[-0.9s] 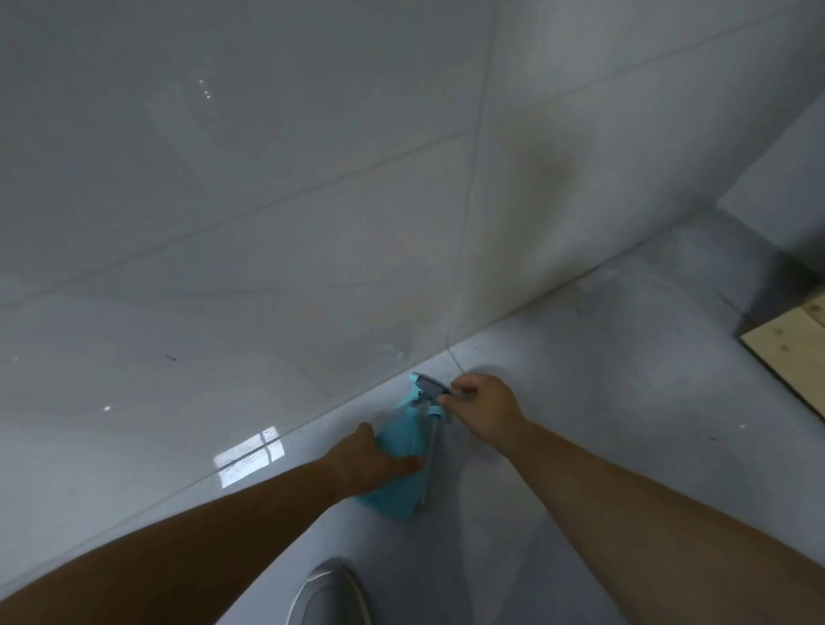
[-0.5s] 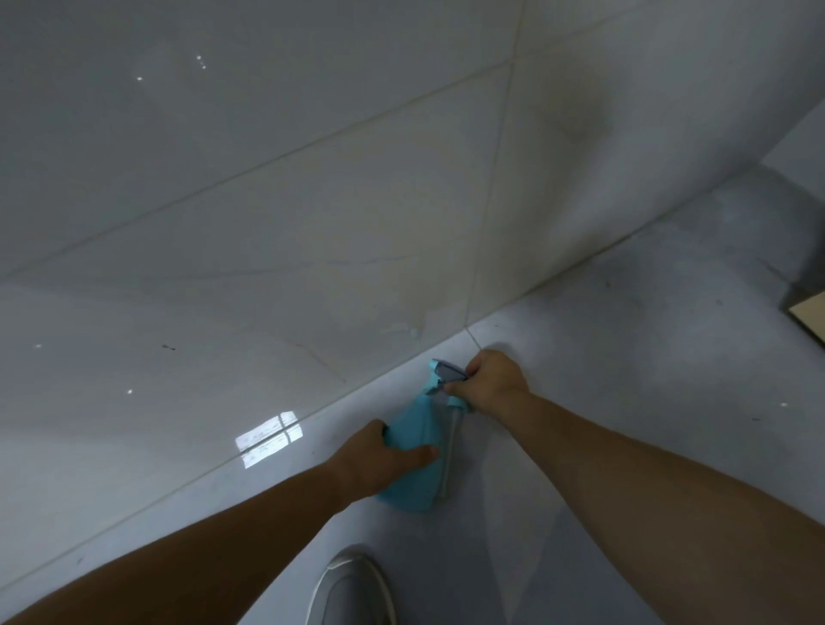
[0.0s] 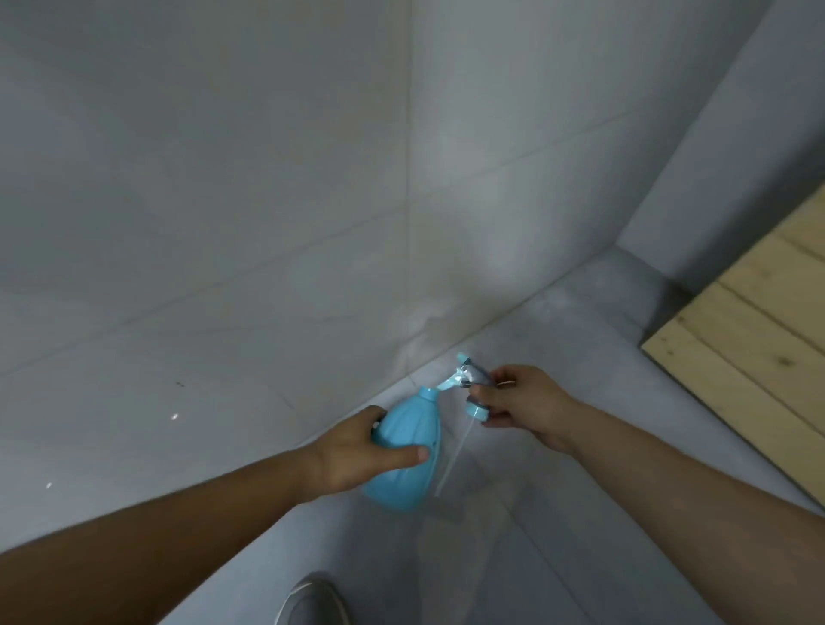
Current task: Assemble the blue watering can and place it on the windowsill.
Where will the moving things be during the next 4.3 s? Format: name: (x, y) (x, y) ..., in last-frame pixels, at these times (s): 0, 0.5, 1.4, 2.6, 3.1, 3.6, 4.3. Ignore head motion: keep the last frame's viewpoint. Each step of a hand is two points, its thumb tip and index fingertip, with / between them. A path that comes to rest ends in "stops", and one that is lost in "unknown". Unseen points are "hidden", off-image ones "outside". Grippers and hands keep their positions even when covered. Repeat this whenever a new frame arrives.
blue plastic bottle body: (405, 451) (652, 399) outside outside outside outside outside
gray and blue trigger spray head: (472, 378) outside outside outside outside outside outside
left hand: (431, 450)/(408, 424) (728, 444)/(625, 327) outside outside outside outside outside
right hand: (479, 392)/(485, 388) outside outside outside outside outside outside

